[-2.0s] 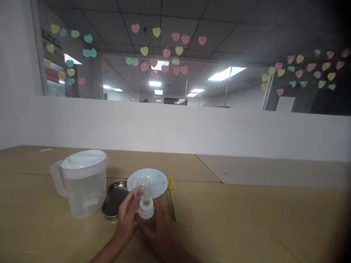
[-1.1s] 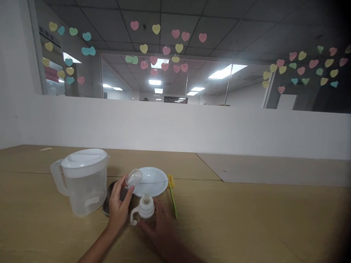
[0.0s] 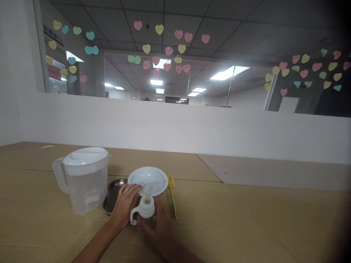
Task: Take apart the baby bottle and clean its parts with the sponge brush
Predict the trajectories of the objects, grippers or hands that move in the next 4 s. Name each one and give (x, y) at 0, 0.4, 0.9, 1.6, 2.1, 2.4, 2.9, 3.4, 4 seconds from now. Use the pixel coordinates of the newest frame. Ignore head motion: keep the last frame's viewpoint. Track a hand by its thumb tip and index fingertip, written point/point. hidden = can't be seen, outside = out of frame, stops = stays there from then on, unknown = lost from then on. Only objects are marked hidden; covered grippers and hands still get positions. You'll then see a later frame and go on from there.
clear baby bottle with white handles: (146, 219) (148, 219) (146, 218) (149, 216) (150, 215) (149, 215) (150, 215) (150, 216) (151, 212)
white screw collar ring: (147, 204) (148, 204) (145, 203) (149, 200) (149, 198) (149, 198) (149, 198) (149, 199) (152, 195)
silicone nipple with weighted straw: (148, 198) (148, 199) (145, 198) (149, 194) (149, 192) (149, 193) (149, 192) (150, 195) (152, 190)
left hand: (137, 196)/(143, 189) (149, 208)/(151, 194) (153, 205)/(146, 199) (147, 203)/(143, 186) (149, 203)/(142, 187) (147, 203)/(143, 185) (147, 204)/(144, 185) (149, 206)/(143, 186) (152, 207)/(147, 185)
right hand: (140, 223)/(149, 198) (142, 221)/(150, 197) (143, 220)/(148, 199) (147, 215)/(152, 195) (147, 214)/(153, 194) (146, 214)/(153, 195) (147, 214)/(153, 194) (148, 215)/(153, 195) (147, 202)/(148, 187)

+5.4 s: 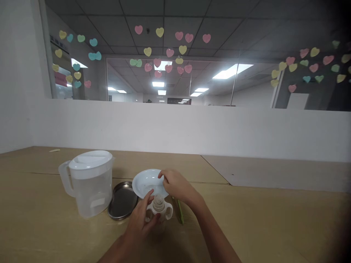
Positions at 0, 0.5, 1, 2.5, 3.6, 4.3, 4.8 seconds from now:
white screw collar ring: (163, 179) hidden hidden hidden hidden (144, 198) (146, 195)
silicone nipple with weighted straw: (159, 199) (158, 198) (164, 171) hidden hidden (147, 189) (157, 180)
left hand: (157, 213)/(153, 191) (157, 213)/(153, 191) (157, 213)/(153, 191) (143, 209)/(144, 196) (146, 206)/(144, 194) (145, 203)/(142, 187) (147, 203)/(143, 187)
right hand: (165, 181)/(158, 180) (159, 200)/(162, 194) (163, 173)/(163, 168) (138, 189)/(131, 186) (145, 202)/(139, 194) (144, 186)/(141, 184) (156, 178)/(154, 180)

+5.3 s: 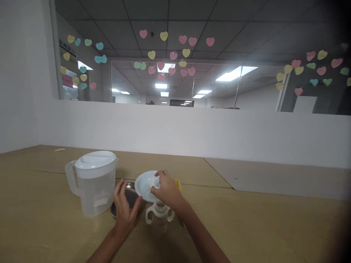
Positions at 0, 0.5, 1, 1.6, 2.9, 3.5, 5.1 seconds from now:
white screw collar ring: (156, 182) (158, 192) (159, 192) (161, 192) (162, 192) (162, 193) hidden
translucent pitcher with white lid: (97, 184) (97, 184) (99, 182) (121, 182) (105, 179) (99, 180) (97, 183)
left hand: (136, 195)/(124, 181) (75, 194)/(71, 192) (83, 187)/(83, 188) (101, 176)/(99, 174) (82, 184)/(83, 183) (79, 189)/(80, 191) (159, 190)/(160, 187)
right hand: (155, 189)/(155, 177) (160, 194)/(164, 186) (160, 193)/(162, 188) (160, 194)/(162, 187) (162, 194)/(162, 188) (162, 188)/(163, 183) unknown

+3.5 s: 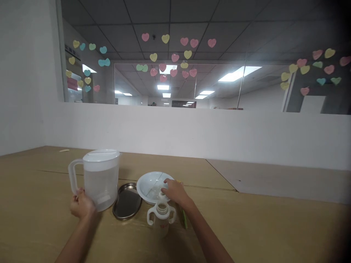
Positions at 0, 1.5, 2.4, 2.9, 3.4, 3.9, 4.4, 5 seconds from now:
silicone nipple with weighted straw: (155, 191) hidden hidden hidden hidden (160, 184) (161, 177) (165, 172)
yellow sponge brush with green handle: (185, 218) hidden (184, 195) (183, 194) (183, 194) (185, 191) (177, 187) (170, 193)
left hand: (82, 189)/(83, 191) (160, 191)/(162, 188) (153, 188)/(155, 187) unknown

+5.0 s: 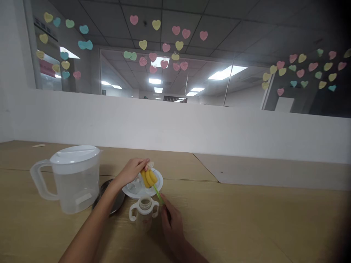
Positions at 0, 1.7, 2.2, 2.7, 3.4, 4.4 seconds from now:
silicone nipple with weighted straw: (149, 166) (119, 173) (114, 187) (109, 201) (109, 201) hidden
left hand: (149, 159)/(145, 171) (116, 174)/(114, 181) unknown

